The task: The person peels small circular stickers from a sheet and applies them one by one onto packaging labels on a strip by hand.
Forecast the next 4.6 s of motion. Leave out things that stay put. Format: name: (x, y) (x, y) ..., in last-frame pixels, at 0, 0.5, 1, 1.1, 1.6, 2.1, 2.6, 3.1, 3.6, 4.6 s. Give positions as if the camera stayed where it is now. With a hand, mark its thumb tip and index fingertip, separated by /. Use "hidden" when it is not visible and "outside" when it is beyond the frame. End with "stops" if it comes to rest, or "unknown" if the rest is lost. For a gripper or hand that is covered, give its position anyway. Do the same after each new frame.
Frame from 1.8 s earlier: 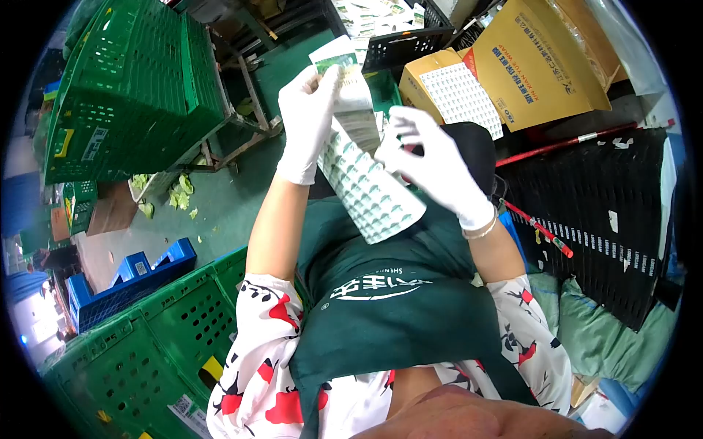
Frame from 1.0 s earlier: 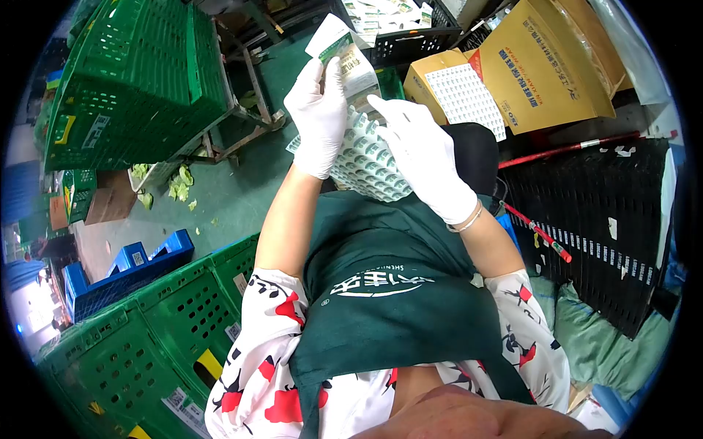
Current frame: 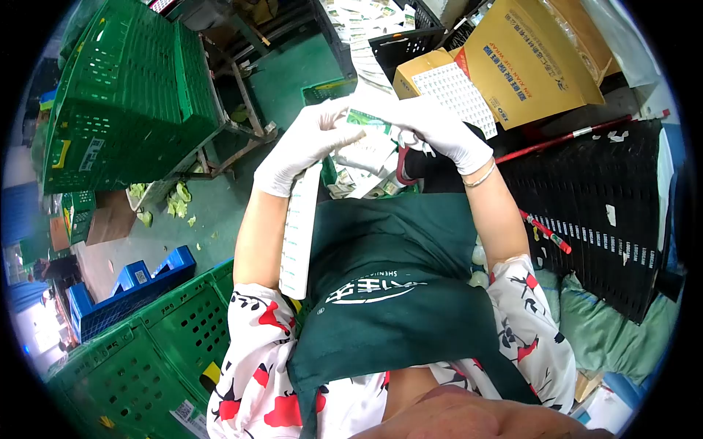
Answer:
white sheet of small round green stickers: (300, 230) (333, 216) (319, 222) (326, 219) (318, 224) (331, 223) (327, 221) (335, 216) (363, 201) (327, 214)
long strip of green and white packaging labels: (368, 115) (370, 120) (358, 112) (361, 112) (361, 111) (369, 105) (362, 105) (353, 98) (349, 82) (359, 116)
left hand: (362, 127)/(371, 108) (371, 118)/(374, 105) (353, 112)/(358, 106) (359, 116)/(362, 105) (355, 117)/(363, 107) (366, 126)/(371, 116) (361, 117)/(366, 108) (352, 105)/(357, 96) (343, 90)/(344, 79) (351, 105)/(360, 99)
right hand: (388, 114)/(389, 133) (394, 103)/(391, 106) (385, 132)/(383, 131) (394, 111)/(394, 108) (375, 132)/(378, 128) (378, 107)/(390, 89) (397, 117)/(395, 97) (387, 114)/(399, 95) (355, 149)/(357, 133) (386, 121)/(394, 74)

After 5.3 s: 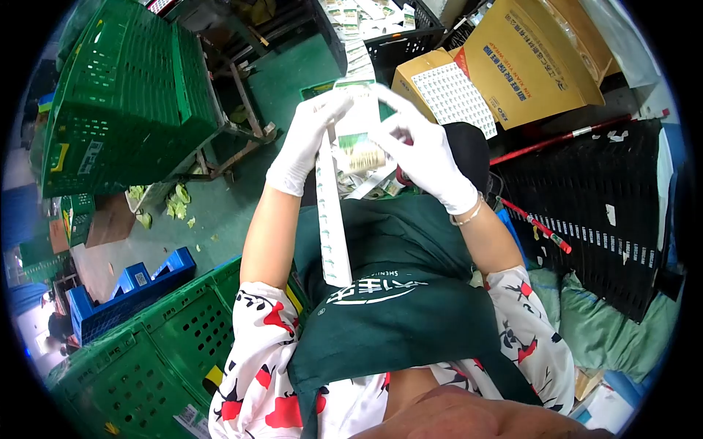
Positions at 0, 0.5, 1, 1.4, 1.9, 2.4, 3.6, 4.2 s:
white sheet of small round green stickers: (332, 219) (334, 221) (349, 157) (358, 155) (363, 161) (358, 154) (311, 232) (345, 226)
long strip of green and white packaging labels: (358, 115) (369, 114) (300, 79) (289, 61) (276, 69) (270, 65) (371, 110) (379, 116)
left hand: (348, 99)/(360, 98) (366, 121)/(370, 109) (289, 77)/(294, 71) (281, 72)/(283, 60) (265, 77)/(264, 65) (254, 72)/(251, 59) (358, 122)/(361, 96) (373, 114)/(376, 104)
right hand: (378, 131)/(383, 89) (380, 101)/(393, 101) (379, 178)/(386, 147) (403, 145)/(404, 134) (406, 140)/(405, 131) (408, 132)/(405, 122) (406, 101)/(407, 129) (417, 105)/(412, 109)

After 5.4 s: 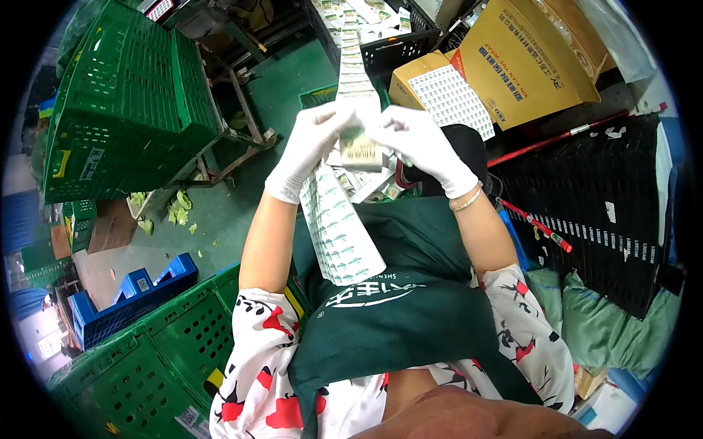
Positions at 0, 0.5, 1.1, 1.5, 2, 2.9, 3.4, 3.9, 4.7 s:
white sheet of small round green stickers: (338, 228) (337, 228) (336, 226) (332, 229) (353, 178) (347, 184) (294, 230) (327, 229) (328, 230)
long strip of green and white packaging labels: (359, 115) (366, 111) (359, 115) (346, 109) (302, 87) (305, 77) (345, 110) (351, 111) (353, 114)
left hand: (352, 114)/(359, 111) (361, 123)/(365, 108) (360, 124)/(365, 114) (342, 114)/(349, 107) (295, 90)/(296, 82) (300, 83)/(296, 75) (339, 117)/(345, 99) (348, 114)/(353, 103) (356, 123)/(360, 112)
right hand: (372, 131)/(376, 136) (375, 102)/(387, 84) (379, 109)/(377, 90) (380, 111)/(403, 82) (372, 168)/(374, 160) (362, 149)/(339, 130) (387, 99)/(383, 126) (398, 103)/(391, 121) (384, 109)/(387, 106)

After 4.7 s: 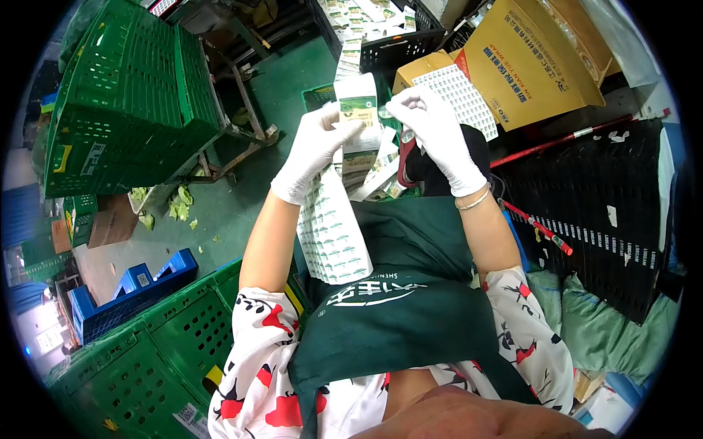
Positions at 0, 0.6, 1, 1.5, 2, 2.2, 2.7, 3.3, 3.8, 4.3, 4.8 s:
white sheet of small round green stickers: (331, 228) (330, 230) (330, 234) (332, 228) (334, 224) (354, 215) (362, 201) (340, 213) (330, 217) stops
long strip of green and white packaging labels: (358, 112) (358, 109) (373, 118) (361, 111) (354, 102) (355, 88) (346, 82) (360, 101) (356, 113) (366, 110) (367, 109)
left hand: (361, 122)/(365, 111) (351, 110)/(356, 98) (367, 128)/(370, 112) (361, 120)/(367, 109) (353, 108)/(357, 97) (352, 94)/(353, 83) (342, 91)/(339, 78) (354, 103)/(358, 90) (356, 109)/(362, 102) (368, 119)/(372, 108) (358, 113)/(366, 105)
right hand: (389, 108)/(392, 105) (387, 137)/(390, 132) (385, 105)/(394, 94) (399, 109)/(396, 91) (386, 109)/(400, 87) (347, 169)/(354, 149) (358, 156)/(362, 146) (391, 116)/(411, 84) (399, 112)/(405, 77) (380, 107)/(397, 67) (386, 99)/(387, 99)

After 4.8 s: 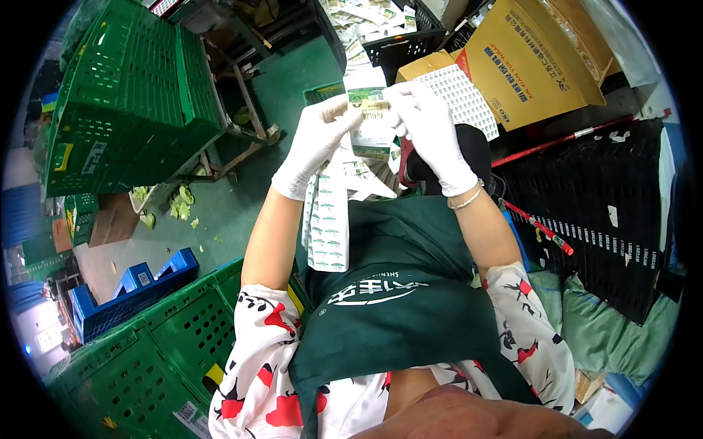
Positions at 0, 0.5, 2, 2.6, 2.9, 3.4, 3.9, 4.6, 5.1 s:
white sheet of small round green stickers: (327, 217) (339, 173) (348, 153) (338, 158) (289, 218) (304, 227) (345, 238) (337, 234) (329, 232)
long strip of green and white packaging labels: (368, 108) (303, 84) (277, 70) (286, 73) (342, 93) (371, 117) stops
left hand: (360, 112)/(367, 104) (283, 84)/(290, 78) (252, 74)/(251, 64) (269, 73)/(267, 65) (324, 97)/(330, 88) (364, 125)/(372, 120) (376, 128)/(380, 118) (369, 129)/(375, 118) (364, 123)/(370, 110)
right hand: (388, 98)/(389, 98) (376, 159)/(386, 128) (396, 132)/(402, 107) (408, 155)/(393, 142) (426, 115)/(411, 131) (384, 146)/(390, 163) (384, 110)/(395, 108) (385, 108)/(396, 97) (394, 116)/(398, 101)

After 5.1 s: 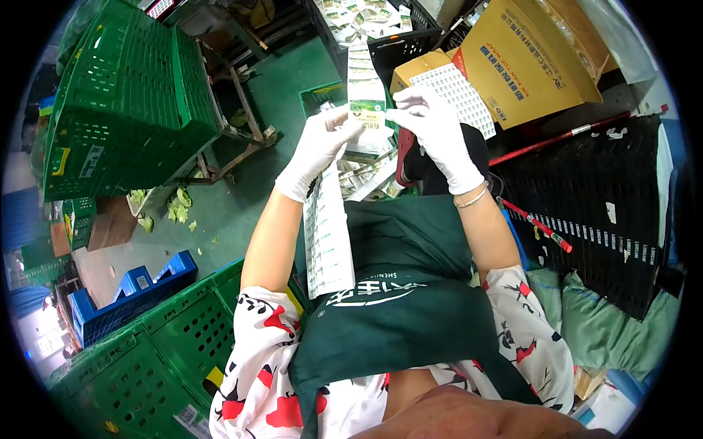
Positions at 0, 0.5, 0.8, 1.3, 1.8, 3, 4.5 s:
white sheet of small round green stickers: (327, 233) (316, 230) (331, 233) (312, 229) (311, 230) (347, 182) (332, 236)
long strip of green and white packaging labels: (367, 112) (358, 115) (365, 115) (358, 110) (354, 110) (308, 75) (358, 115)
left hand: (361, 124)/(366, 110) (352, 117)/(360, 115) (367, 129)/(373, 120) (358, 117)/(367, 108) (352, 113)/(360, 104) (306, 80)/(300, 73) (359, 122)/(364, 115)
right hand: (390, 116)/(394, 101) (375, 145)/(375, 143) (390, 116)/(390, 97) (390, 101)/(414, 73) (400, 87)/(383, 107) (359, 148)/(340, 129) (371, 116)/(381, 121)

